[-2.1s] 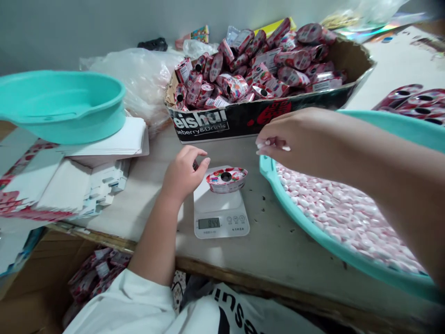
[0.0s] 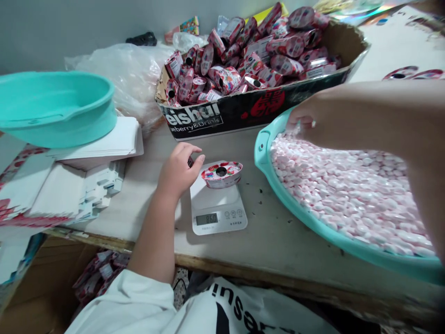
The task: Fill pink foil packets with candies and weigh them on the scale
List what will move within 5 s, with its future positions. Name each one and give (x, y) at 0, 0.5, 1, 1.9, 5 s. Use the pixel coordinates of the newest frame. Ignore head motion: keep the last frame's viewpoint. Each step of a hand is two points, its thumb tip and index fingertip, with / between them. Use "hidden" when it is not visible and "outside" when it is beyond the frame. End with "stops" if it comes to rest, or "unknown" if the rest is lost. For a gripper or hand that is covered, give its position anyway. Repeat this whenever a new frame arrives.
left hand: (201, 157)/(202, 154) (201, 155)/(201, 151) (201, 155)/(202, 151) (199, 156)/(199, 151) (222, 186)/(219, 170)

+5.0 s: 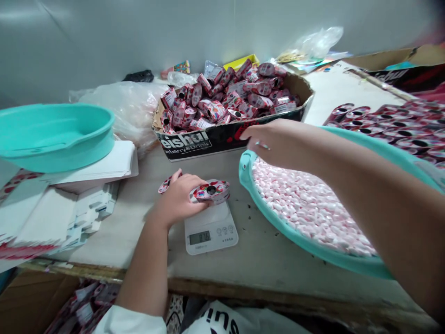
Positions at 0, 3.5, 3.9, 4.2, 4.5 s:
pink foil candy packet: (211, 192) outside hidden hidden hidden
pink foil candy packet: (169, 182) hidden hidden (268, 154) (280, 161)
right hand: (246, 147)/(240, 140) outside outside (345, 232)/(307, 169) (336, 225)/(306, 174)

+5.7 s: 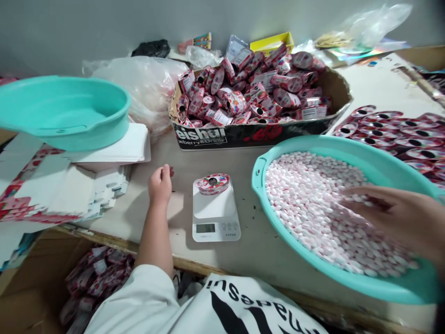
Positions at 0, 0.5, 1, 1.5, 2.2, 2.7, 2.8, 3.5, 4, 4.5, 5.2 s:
pink foil candy packet: (213, 184) (199, 177) (186, 175) (197, 182) (195, 178) (197, 177) (198, 178) (195, 179) (198, 178) (197, 180) (198, 182)
left hand: (168, 163)/(172, 170) (201, 182)/(194, 168) (184, 183)/(173, 173) (197, 191)/(189, 181) (199, 188)/(189, 177) (200, 186)/(192, 174) (200, 187)/(192, 174) (198, 189)/(190, 175) (200, 186)/(193, 174) (201, 190)/(192, 175) (203, 192)/(195, 180)
right hand: (343, 202)/(346, 200) (334, 205)/(335, 190) (328, 223)/(325, 191) (331, 218)/(328, 195) (243, 256)/(233, 254) (234, 244)/(230, 246) (233, 242)/(233, 249) (234, 256)/(227, 257) (272, 183)/(269, 166) (271, 191)/(274, 187) (270, 189)/(282, 191)

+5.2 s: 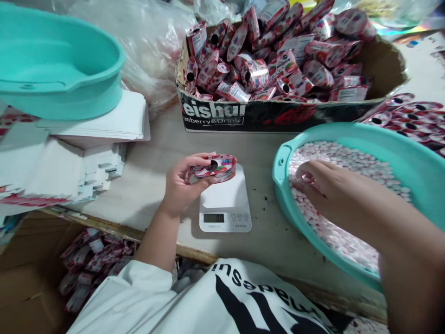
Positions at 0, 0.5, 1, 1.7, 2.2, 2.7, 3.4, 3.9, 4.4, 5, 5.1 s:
pink foil candy packet: (212, 169) (220, 175) (220, 178) (220, 178) (220, 178) (218, 174) (418, 125) (436, 141) (380, 137) (217, 172) (217, 174)
handful of pale pink candies: hidden hidden hidden hidden hidden hidden (364, 152) (359, 169) (359, 165) (366, 165) (366, 167)
left hand: (219, 182)/(209, 167) (224, 188)/(214, 181) (189, 159)/(198, 162) (187, 153)/(192, 161) (189, 154)/(194, 161) (220, 186)/(218, 174) (370, 133)/(414, 126) (386, 146)/(422, 144) (339, 145)/(370, 128) (222, 181)/(212, 166) (222, 183)/(213, 168)

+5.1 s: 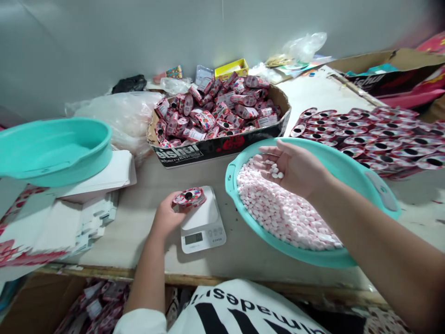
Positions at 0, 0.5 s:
left hand: (193, 205)/(187, 195) (152, 167)/(159, 171)
right hand: (275, 141)/(261, 150) (246, 186)/(244, 179)

